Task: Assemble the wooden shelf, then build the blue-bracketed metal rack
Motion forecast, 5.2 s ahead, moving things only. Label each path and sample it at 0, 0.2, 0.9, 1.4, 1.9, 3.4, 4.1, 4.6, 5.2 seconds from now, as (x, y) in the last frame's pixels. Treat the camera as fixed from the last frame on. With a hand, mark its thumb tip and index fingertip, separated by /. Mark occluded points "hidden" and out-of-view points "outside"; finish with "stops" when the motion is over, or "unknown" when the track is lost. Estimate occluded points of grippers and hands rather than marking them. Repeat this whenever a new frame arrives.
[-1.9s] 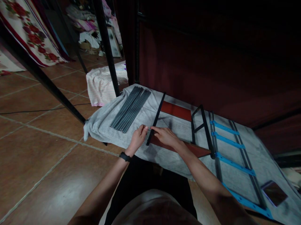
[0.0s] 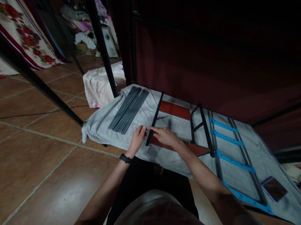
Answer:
right hand: (155, 134)/(148, 129) (155, 134)/(148, 128) (155, 135)/(148, 128) (155, 134)/(150, 127) (155, 135)/(152, 132) stops

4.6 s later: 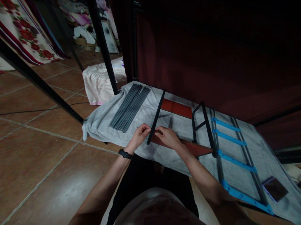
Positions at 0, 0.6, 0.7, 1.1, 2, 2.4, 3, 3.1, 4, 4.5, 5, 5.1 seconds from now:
right hand: (156, 134)/(154, 133) (156, 133)/(155, 133) (156, 133)/(155, 133) (157, 134)/(156, 133) (159, 135)/(159, 135) (158, 134)/(159, 135) (205, 148)/(201, 142) (222, 151)/(217, 147) (219, 148)/(214, 152) stops

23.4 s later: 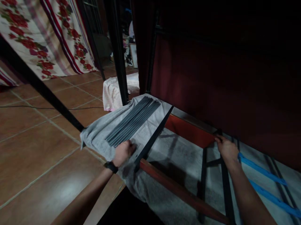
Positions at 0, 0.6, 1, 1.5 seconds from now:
left hand: (132, 146)/(131, 148) (202, 122)/(202, 123) (212, 129)/(211, 130) (220, 133)/(217, 131)
right hand: (217, 139)/(218, 137) (217, 137)/(217, 135) (220, 135)/(216, 131) (223, 131)/(221, 131)

